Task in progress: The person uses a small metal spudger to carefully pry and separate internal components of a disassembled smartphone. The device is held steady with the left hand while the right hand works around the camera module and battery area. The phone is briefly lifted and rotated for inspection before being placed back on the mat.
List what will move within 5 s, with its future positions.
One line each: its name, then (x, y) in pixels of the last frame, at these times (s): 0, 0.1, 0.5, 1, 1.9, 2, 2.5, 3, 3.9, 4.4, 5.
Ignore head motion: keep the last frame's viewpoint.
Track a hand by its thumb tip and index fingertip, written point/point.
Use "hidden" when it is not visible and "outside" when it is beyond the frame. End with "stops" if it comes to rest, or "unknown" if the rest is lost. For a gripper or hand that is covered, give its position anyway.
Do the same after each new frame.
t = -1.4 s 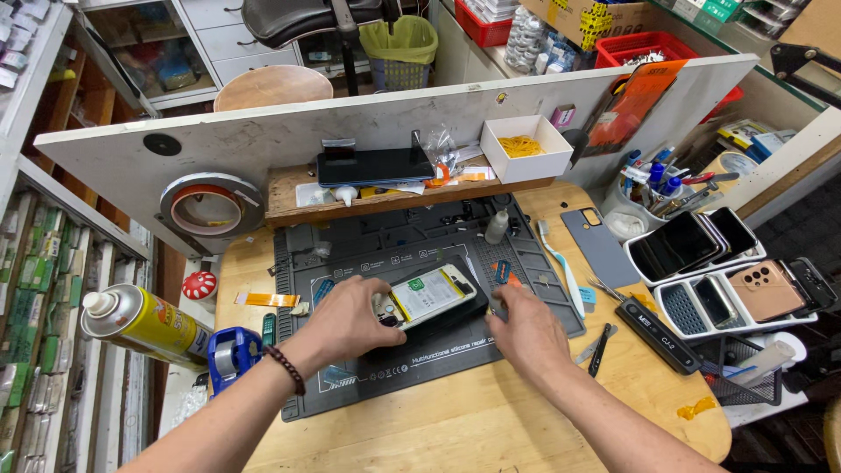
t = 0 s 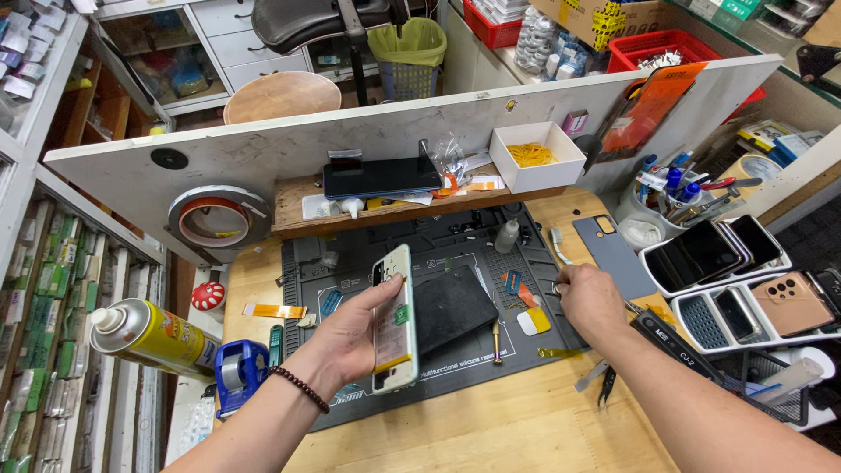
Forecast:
opened white smartphone: (393, 319) (390, 319) (392, 322) (399, 322) (413, 319) (414, 316) (427, 320) (449, 311) (413, 323) (429, 312) (431, 310)
small SIM card tray: hidden hidden hidden hidden hidden hidden (473, 270) (533, 261) (607, 259) stops
thin metal SIM ejector pin: hidden hidden (550, 277) (423, 268) (444, 272) (447, 273) hidden hidden hidden hidden hidden
left hand: (394, 280)/(408, 287) (390, 278)/(405, 287) (394, 275)/(408, 287) (401, 277)/(409, 287) (429, 278)/(420, 273) (432, 276)/(422, 272) (460, 289)/(443, 283) (480, 277)/(469, 277) (432, 335)/(419, 265) (429, 361)/(412, 288) (431, 360)/(414, 286)
right hand: (561, 285)/(561, 278) (557, 287)/(558, 283) (553, 283)/(550, 271) (434, 258)/(432, 252) (448, 270)/(447, 268) (463, 265)/(461, 262) (473, 279)/(473, 288) (552, 268)/(550, 275) (542, 295)/(548, 283) (516, 341)/(519, 330) (606, 345)/(631, 317)

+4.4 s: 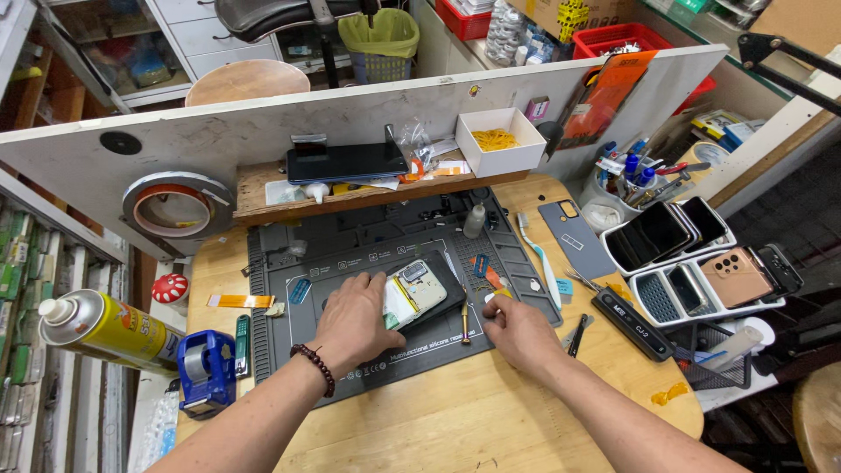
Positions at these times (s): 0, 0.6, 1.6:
black tweezers: (577, 336) (570, 360) (511, 310)
right hand: (487, 325)/(490, 314) (572, 326)/(596, 298) (511, 291)/(506, 268)

